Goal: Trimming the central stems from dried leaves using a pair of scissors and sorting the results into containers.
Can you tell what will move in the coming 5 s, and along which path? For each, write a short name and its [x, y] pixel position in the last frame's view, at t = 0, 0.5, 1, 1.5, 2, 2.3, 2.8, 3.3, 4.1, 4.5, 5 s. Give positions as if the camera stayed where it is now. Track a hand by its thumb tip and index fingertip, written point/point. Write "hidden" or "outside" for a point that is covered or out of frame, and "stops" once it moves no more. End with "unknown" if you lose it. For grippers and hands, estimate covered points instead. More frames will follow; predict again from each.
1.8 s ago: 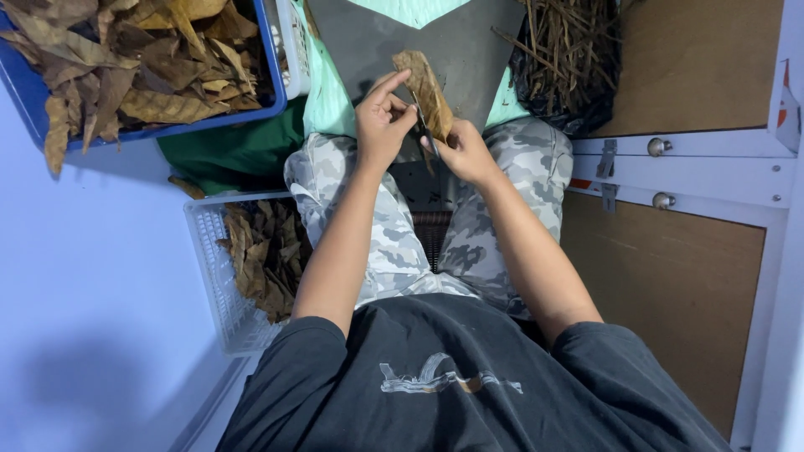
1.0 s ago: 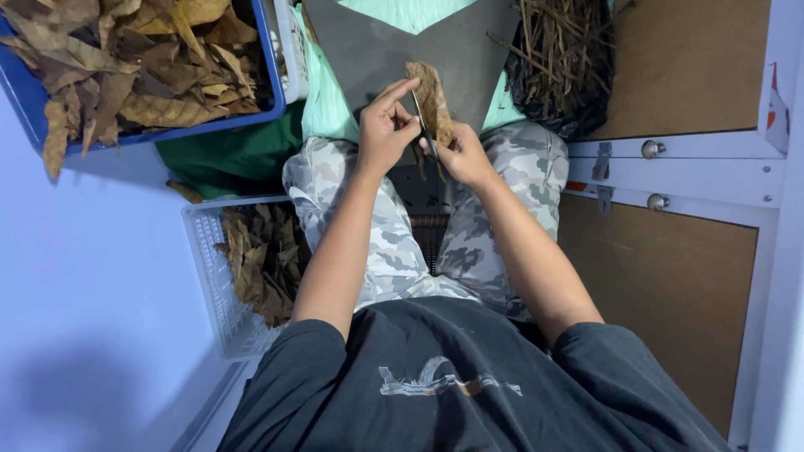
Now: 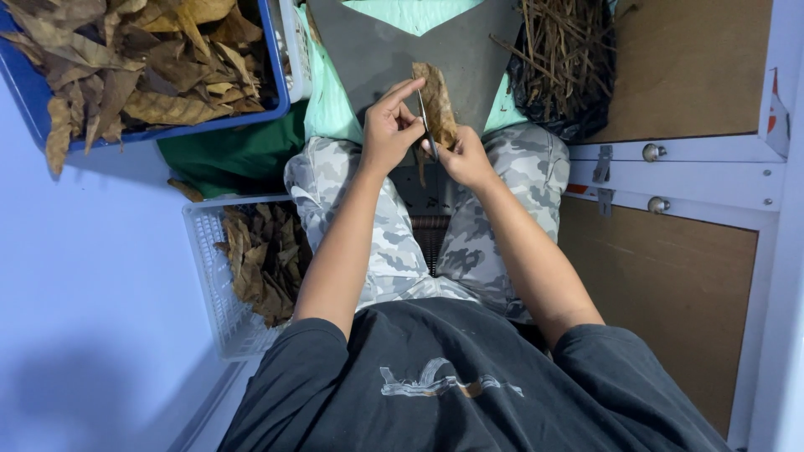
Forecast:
long tan dried leaf: [437, 102] [435, 102] [440, 105] [439, 104] [439, 106] [439, 106] [439, 106] [434, 112] [438, 113] [442, 119] [448, 119]
thin leaf stem: [421, 162] [422, 160] [420, 158] [421, 157] [417, 158] [414, 159] [418, 149] stops
left hand: [420, 127]/[423, 84] [419, 127]/[415, 75] [428, 134]/[425, 76] [429, 135]/[422, 69] [429, 133]/[424, 65] [424, 134]/[425, 64] [422, 103]/[415, 82] [420, 98]/[412, 93] [416, 98]/[417, 96] [421, 101]/[421, 97] [424, 102]/[425, 98]
right hand: [425, 145]/[431, 149] [427, 146]/[431, 148] [431, 134]/[442, 145] [431, 133]/[443, 146] [430, 134]/[442, 146] [429, 134]/[440, 145] [429, 136]/[442, 147] [421, 136]/[437, 156] [422, 140]/[435, 151] [428, 140]/[440, 150] [433, 133]/[447, 149]

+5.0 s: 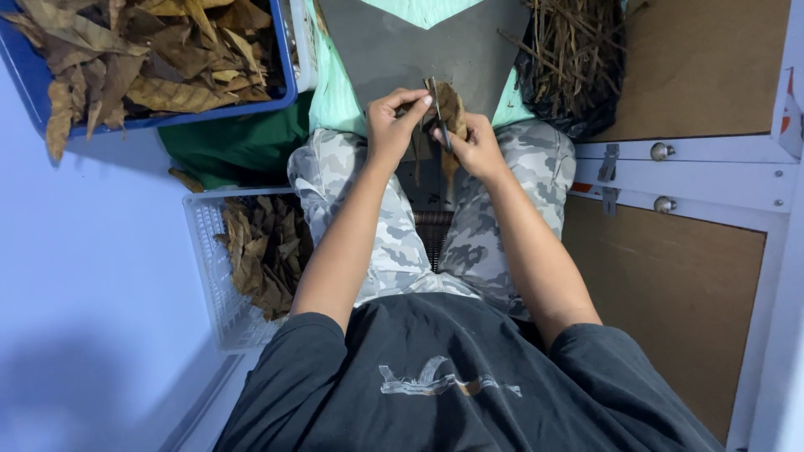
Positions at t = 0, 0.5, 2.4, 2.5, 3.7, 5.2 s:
black-handled scissors: [441, 123] [438, 123] [449, 29] stops
long tan dried leaf: [451, 116] [448, 112] hidden outside hidden hidden
left hand: [428, 98]/[428, 94] [426, 98]/[429, 94] [418, 61]/[380, 23] [409, 55]/[372, 15] [423, 51]/[405, 20] [430, 63]/[426, 21]

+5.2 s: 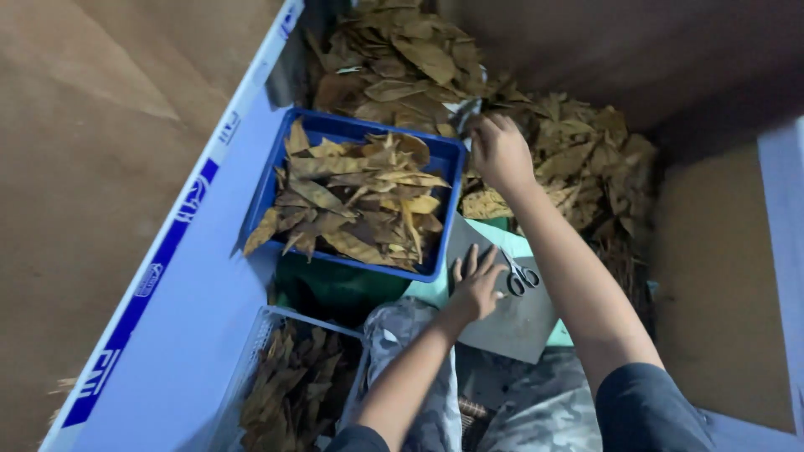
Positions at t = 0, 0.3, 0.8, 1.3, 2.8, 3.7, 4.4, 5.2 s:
black-handled scissors: [519, 275] [519, 275] [519, 275] [519, 275] [519, 275] [519, 275] [519, 275] [516, 296]
broad brown dried leaf: hidden hidden hidden hidden [551, 351] [557, 358] [549, 342] [554, 331]
left hand: [499, 296]/[505, 271] [497, 295]/[503, 272] [498, 294]/[504, 273] [492, 293]/[500, 270] [493, 299]/[491, 302] [498, 313]/[499, 310] [490, 302]/[481, 295] [483, 300]/[490, 293]
right hand: [475, 138]/[479, 138] [420, 103]/[409, 93] [419, 108]/[409, 85] [452, 84]/[440, 51] [520, 317]/[527, 297] [513, 313]/[510, 310] [528, 304]/[524, 305] [518, 311]/[526, 306]

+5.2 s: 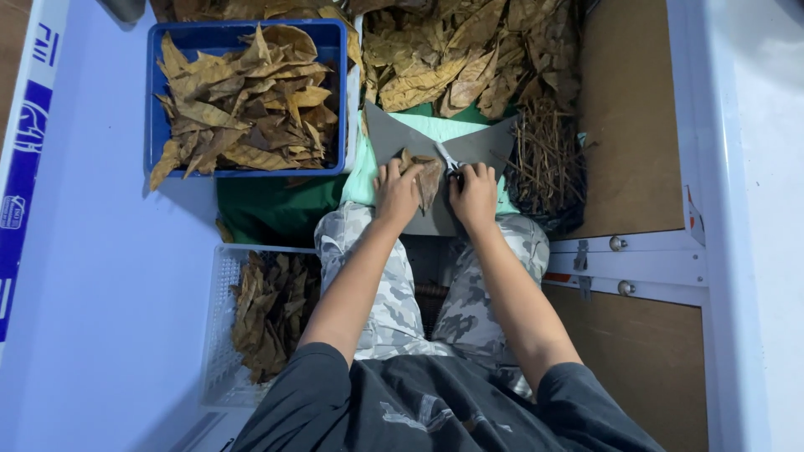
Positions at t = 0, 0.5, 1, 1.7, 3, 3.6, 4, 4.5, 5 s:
black-handled scissors: [452, 167] [454, 180] [456, 187] [440, 204] [444, 201] [459, 163] stops
thin leaf stem: hidden hidden [439, 190] [434, 192] [436, 195] [434, 204] [435, 199] [527, 149] hidden
broad brown dried leaf: [423, 176] [431, 167] [403, 163] [403, 163] [403, 163] [403, 163] [409, 159] [425, 171] [427, 170]
left hand: [413, 178]/[418, 170] [428, 183]/[415, 157] [440, 196]/[439, 198] [433, 178]/[438, 178] [436, 183]/[439, 187] [436, 200]/[433, 199] [430, 198]/[425, 166] [424, 196]/[428, 181] [422, 198]/[405, 178]
right hand: [453, 180]/[459, 173] [452, 194]/[466, 173] [457, 201]/[465, 185] [436, 208]/[444, 204] [441, 206]/[447, 198] [457, 182]/[466, 163] [440, 180]/[438, 175] [517, 154]/[514, 153] [463, 187]/[465, 174]

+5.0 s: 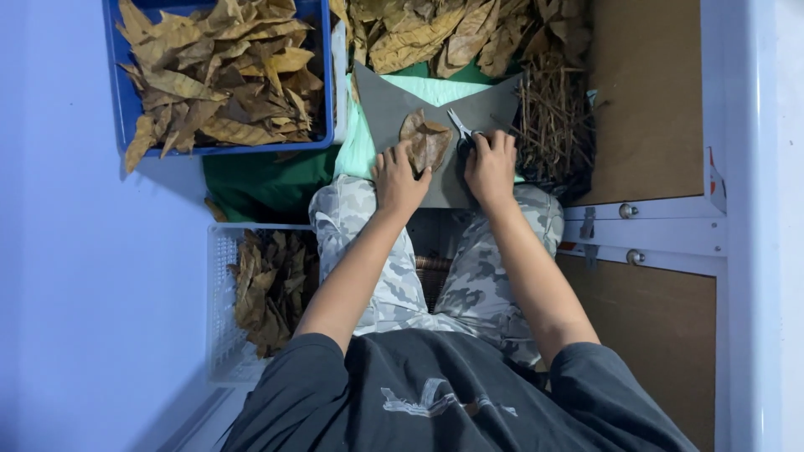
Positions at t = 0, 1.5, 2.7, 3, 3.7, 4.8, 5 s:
black-handled scissors: [466, 134] [469, 139] [450, 173] [446, 179] [441, 181] stops
broad brown dried leaf: [426, 139] [422, 141] [431, 120] [431, 118] [429, 118] [430, 114] [430, 112]
left hand: [427, 167]/[408, 146] [423, 159]/[415, 149] [432, 163]/[422, 134] stops
right hand: [471, 154]/[472, 139] [472, 157]/[475, 138] [451, 189]/[454, 174] [450, 188]/[444, 178] [441, 189]/[437, 179] stops

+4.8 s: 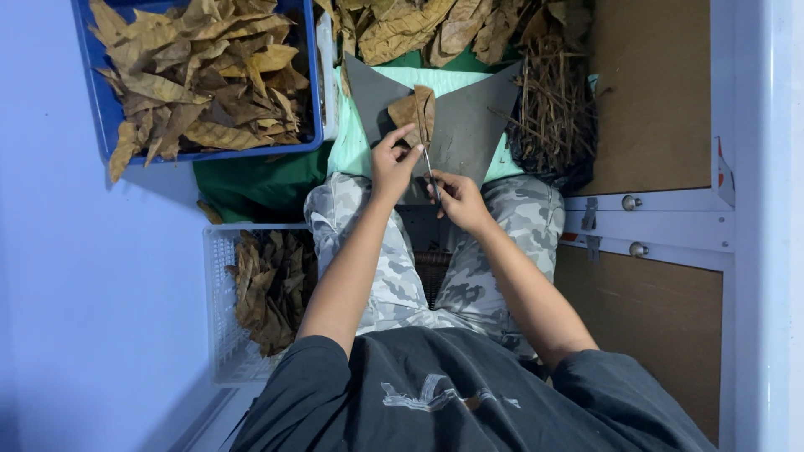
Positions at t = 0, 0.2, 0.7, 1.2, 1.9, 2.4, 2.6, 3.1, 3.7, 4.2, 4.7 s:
broad brown dried leaf: [415, 116] [415, 113] [430, 123] [427, 121] [424, 121] [433, 127] [436, 126] [433, 125] [433, 125] [422, 129] [424, 137]
left hand: [418, 147]/[412, 124] [418, 150]/[411, 125] [428, 161]/[426, 134] [426, 161]/[425, 127] [424, 163]/[425, 132] [428, 167]/[433, 130] [429, 169]/[435, 130] [428, 168]/[432, 129] [431, 165]/[432, 128] [423, 151]/[423, 129] [427, 159]/[428, 127]

